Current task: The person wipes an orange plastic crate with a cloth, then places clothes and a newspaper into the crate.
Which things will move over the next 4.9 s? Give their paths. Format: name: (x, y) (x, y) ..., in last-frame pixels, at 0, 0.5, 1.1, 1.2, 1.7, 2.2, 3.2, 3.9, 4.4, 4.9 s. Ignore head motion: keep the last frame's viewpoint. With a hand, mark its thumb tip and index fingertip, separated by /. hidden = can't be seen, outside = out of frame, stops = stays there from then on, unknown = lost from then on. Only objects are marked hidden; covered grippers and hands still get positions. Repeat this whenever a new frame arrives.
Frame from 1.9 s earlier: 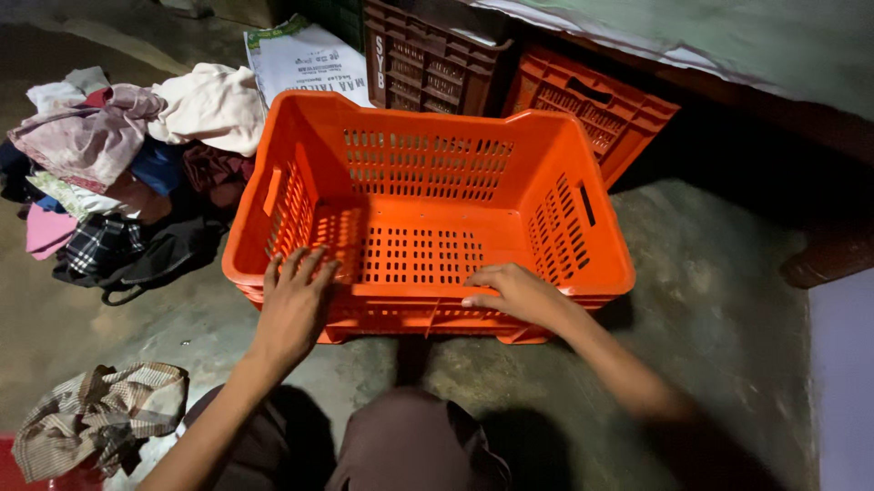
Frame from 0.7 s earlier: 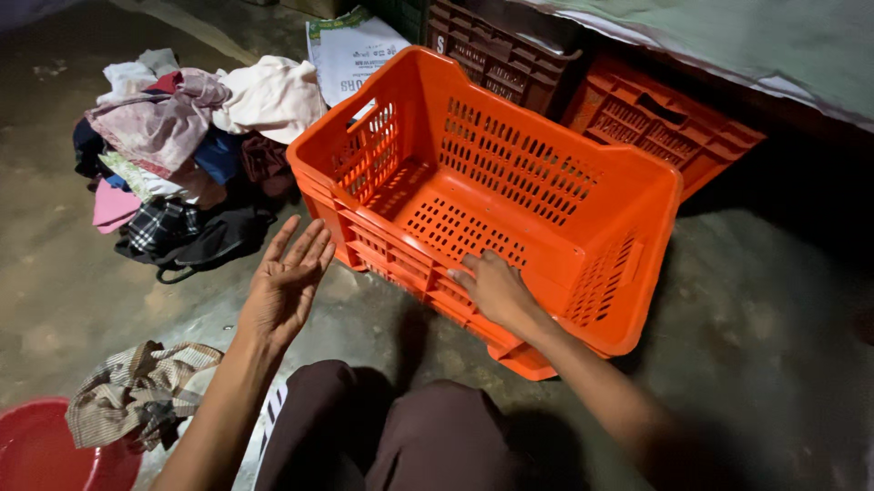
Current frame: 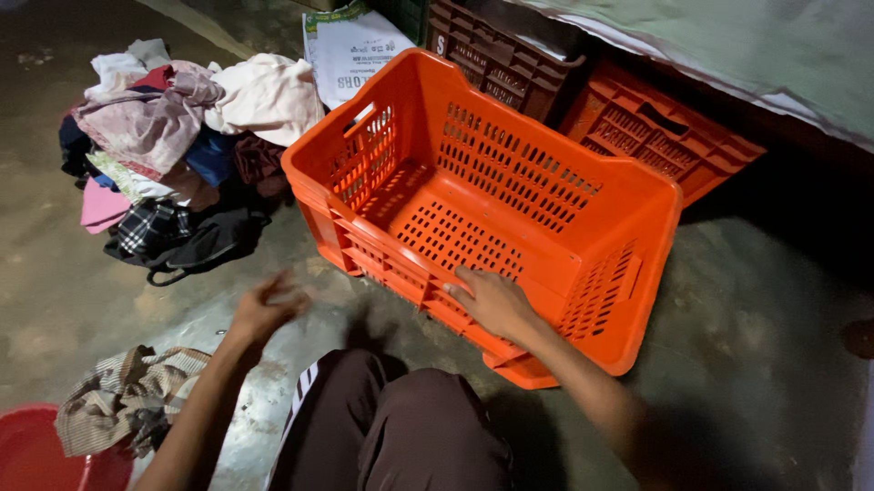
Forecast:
large orange plastic crate: (483, 218) (492, 229) (511, 245) (508, 242) (518, 247) (522, 255) stops
left hand: (299, 293)/(296, 272) (259, 240)/(304, 230) (274, 249)/(281, 231) (287, 239)/(294, 226) (368, 221)/(362, 203) (301, 234)/(297, 232) (333, 270)/(332, 275) (263, 289)/(257, 263) (216, 280)/(224, 247) (239, 217)/(233, 198)
right hand: (449, 287)/(462, 277) (454, 289)/(472, 292) (455, 307)/(484, 308) (448, 298)/(471, 300) (420, 268)/(434, 266) (364, 252)/(368, 240) (351, 301)/(333, 277) (304, 289)/(298, 278) (292, 252)/(284, 248) (297, 191)/(300, 176)

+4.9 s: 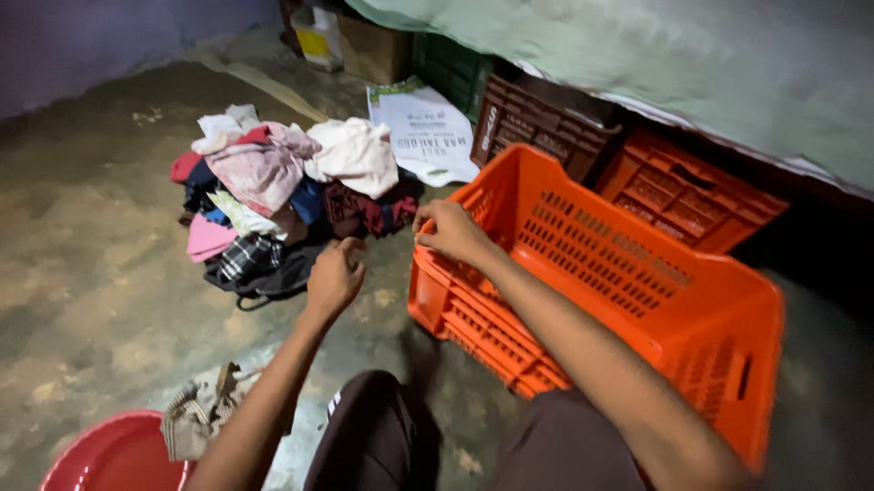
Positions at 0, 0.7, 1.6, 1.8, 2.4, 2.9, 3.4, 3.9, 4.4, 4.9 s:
pale pink patterned garment: (262, 166) (262, 166) (262, 166) (264, 174) (315, 118) (403, 59) (365, 32) (388, 105) (429, 114) (538, 82)
left hand: (363, 264)/(359, 248) (353, 222)/(341, 189) (341, 173)/(340, 145) (294, 177)/(290, 159) (289, 104)/(291, 87) (388, 42)/(401, 22) outside (217, 76)/(235, 54) (409, 95)/(400, 80) outside
right hand: (419, 242)/(420, 229) (390, 214)/(381, 198) (390, 208)/(388, 202) (388, 206)/(386, 201) (385, 200)/(388, 178) (379, 130)/(396, 95) (363, 149)/(358, 114) outside outside (554, 119)/(563, 83)

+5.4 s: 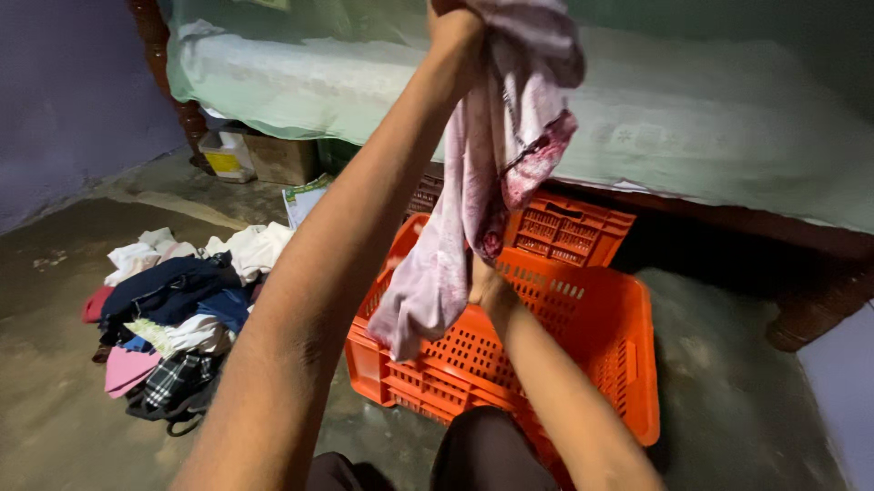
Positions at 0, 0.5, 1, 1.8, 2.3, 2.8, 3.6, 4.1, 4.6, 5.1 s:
pale pink patterned garment: (485, 164) (483, 206) (437, 300) (421, 347) (417, 349) (417, 351) (429, 363) stops
left hand: (477, 20)/outside (461, 194)/(461, 169) (385, 308)/(402, 289) (381, 316)/(383, 300) (376, 338)/(372, 318) (371, 336)/(370, 315) (269, 321)/(296, 285) (203, 336)/(226, 308) (196, 365)/(209, 337) (194, 319)/(194, 295)
right hand: (449, 233)/(430, 230) (503, 190)/(488, 192) (449, 290)/(449, 287) (427, 340)/(426, 311) (424, 399)/(418, 386) (401, 378)/(408, 376) (359, 279)/(343, 282) (291, 290)/(258, 286) (290, 282)/(262, 274) (254, 301)/(240, 290)

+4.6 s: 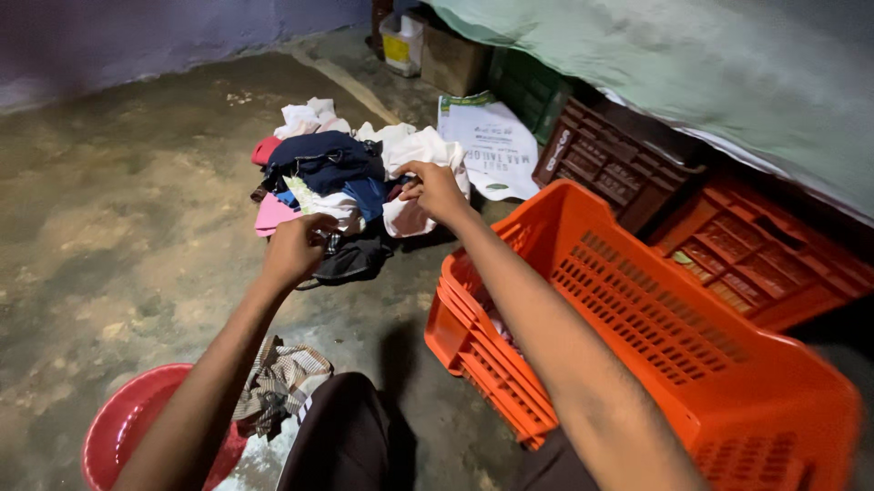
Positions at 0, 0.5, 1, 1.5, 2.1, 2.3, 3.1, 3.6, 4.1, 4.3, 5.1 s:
navy blue garment: (322, 161) (322, 161) (326, 169) (333, 185) (378, 174) (408, 167) (642, 259) (705, 378) (650, 433) (650, 433) (621, 427)
left hand: (317, 245)/(333, 223) (326, 197)/(331, 174) (347, 181)/(342, 156) (355, 205)/(360, 193) (373, 168)/(341, 132) (395, 162)/(386, 133) (600, 267)/(595, 262) (637, 365)/(638, 365) (618, 408)/(605, 398) (618, 398)/(609, 385) (604, 364)/(603, 345)
right hand: (419, 194)/(396, 177) (380, 198)/(370, 183) (369, 189)/(364, 174) (374, 180)/(387, 185) (401, 154)/(401, 136) (433, 139)/(426, 114) (727, 238)/(712, 196) (763, 372)/(746, 340) (724, 403)/(714, 368) (687, 400)/(681, 373) (615, 432)/(636, 378)

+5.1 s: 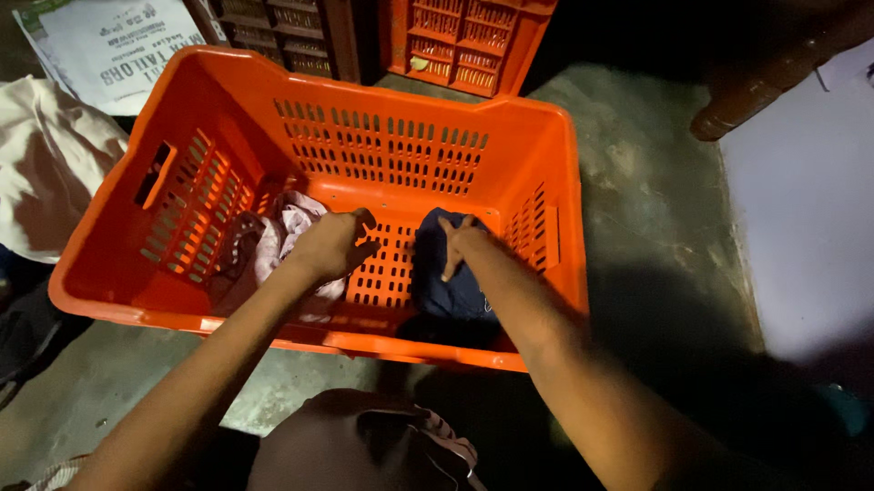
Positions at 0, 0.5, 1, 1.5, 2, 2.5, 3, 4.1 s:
pale pink patterned garment: (280, 248) (280, 248) (280, 248) (322, 269) (303, 272) (194, 145) outside (123, 253)
navy blue garment: (451, 270) (441, 277) (345, 227) (210, 221) (163, 239) (68, 223) outside (123, 351)
left hand: (375, 247)/(367, 225) (383, 253)/(367, 202) (314, 215)/(294, 159) (148, 225)/(109, 190) (100, 259)/(52, 224) outside outside (58, 210)/(26, 184)
right hand: (449, 277)/(444, 215) (440, 234)/(436, 229) (361, 163)/(339, 154) (297, 220)/(285, 223) (280, 207)/(270, 216) (212, 102)/(188, 73) outside (118, 142)/(123, 139)

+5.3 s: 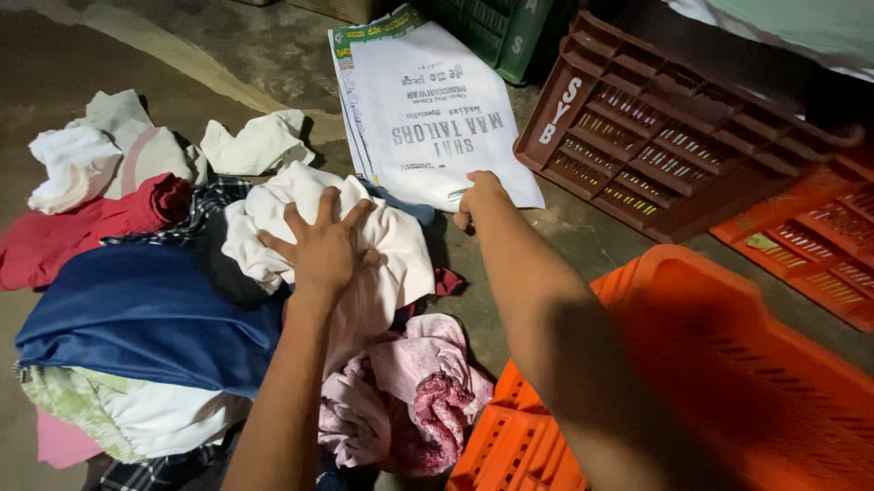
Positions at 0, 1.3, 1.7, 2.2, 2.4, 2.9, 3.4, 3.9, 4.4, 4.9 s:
newspaper with white printed bag: (426, 116) (425, 52) (396, 30) (440, 307) (518, 389) (646, 488) outside outside outside outside
left hand: (379, 261)/(366, 206) (377, 263)/(366, 205) (217, 232)/(276, 204) (169, 343)/(203, 329) (213, 375)/(225, 355) (249, 410)/(243, 384) (226, 458)/(239, 416) outside outside outside/(516, 463)
right hand: (465, 183)/(471, 189) (442, 31)/(442, 33) outside (667, 202)/(624, 173) (730, 298)/(683, 271) outside/(870, 421) outside outside outside outside

